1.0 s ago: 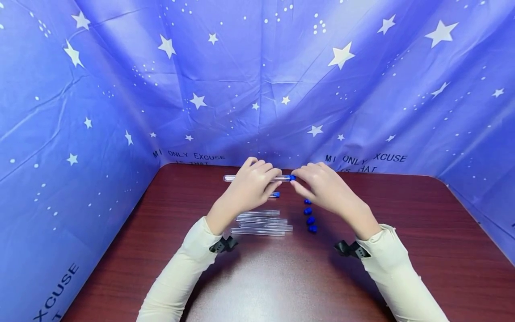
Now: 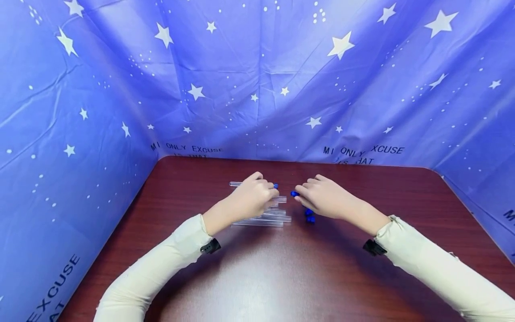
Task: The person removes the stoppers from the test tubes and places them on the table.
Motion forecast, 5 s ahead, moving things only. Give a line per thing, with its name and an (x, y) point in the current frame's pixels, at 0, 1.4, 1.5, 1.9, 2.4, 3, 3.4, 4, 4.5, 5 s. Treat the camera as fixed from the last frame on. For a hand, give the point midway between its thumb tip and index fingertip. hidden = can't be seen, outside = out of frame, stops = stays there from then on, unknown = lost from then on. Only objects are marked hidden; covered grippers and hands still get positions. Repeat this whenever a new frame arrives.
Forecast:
clear test tube: (259, 199) (257, 228) stops
blue stopper: (294, 193) (309, 221) stops
left hand: (282, 201) (280, 231) (280, 231) (281, 230) (283, 227) (281, 227) (282, 221) (267, 183) (267, 185) (266, 188)
right hand: (307, 199) (322, 224) (322, 223) (323, 222) (323, 221) (321, 222) (315, 216) (294, 182) (285, 185) (285, 187)

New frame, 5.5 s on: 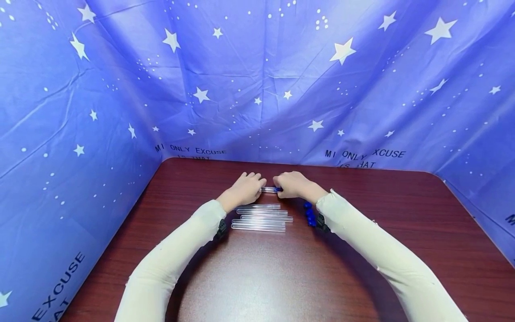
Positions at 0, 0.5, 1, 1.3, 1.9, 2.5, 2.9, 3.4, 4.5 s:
clear test tube: (255, 189) (255, 188) (255, 178) (255, 171) (260, 162) stops
blue stopper: (278, 190) (279, 188) (280, 176) (283, 170) (290, 164) (290, 168) stops
left hand: (268, 189) (270, 189) (278, 179) (282, 172) (289, 164) (289, 166) (288, 166) (288, 167) (280, 166)
right hand: (287, 192) (288, 190) (289, 179) (292, 173) (298, 169) (300, 175) (300, 175) (303, 177) (305, 176)

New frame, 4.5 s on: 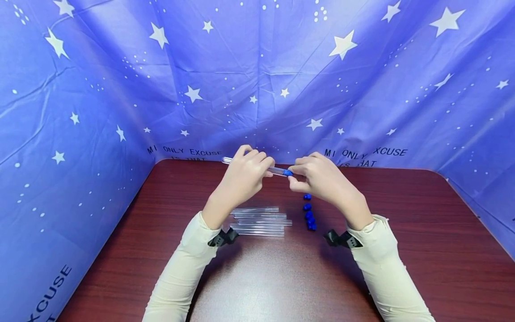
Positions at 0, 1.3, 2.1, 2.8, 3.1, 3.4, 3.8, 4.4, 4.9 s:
right hand: (305, 179) (298, 177) (295, 180) stops

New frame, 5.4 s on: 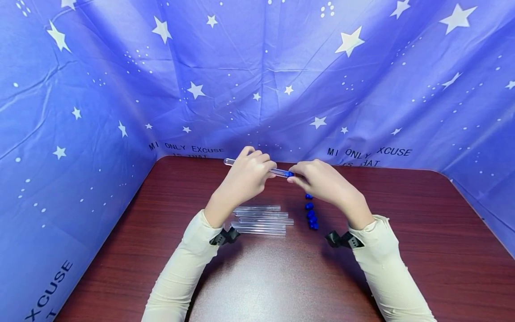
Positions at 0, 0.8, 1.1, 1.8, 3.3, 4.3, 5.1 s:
clear test tube: (257, 167) (257, 168) (257, 168) (257, 168) (247, 160) (255, 180) (254, 189)
blue stopper: (290, 174) (289, 176) (289, 176) (289, 176) (295, 162) (306, 213) (309, 234)
right hand: (297, 180) (296, 181) (295, 181) (295, 182) (302, 170) (317, 216) (321, 235)

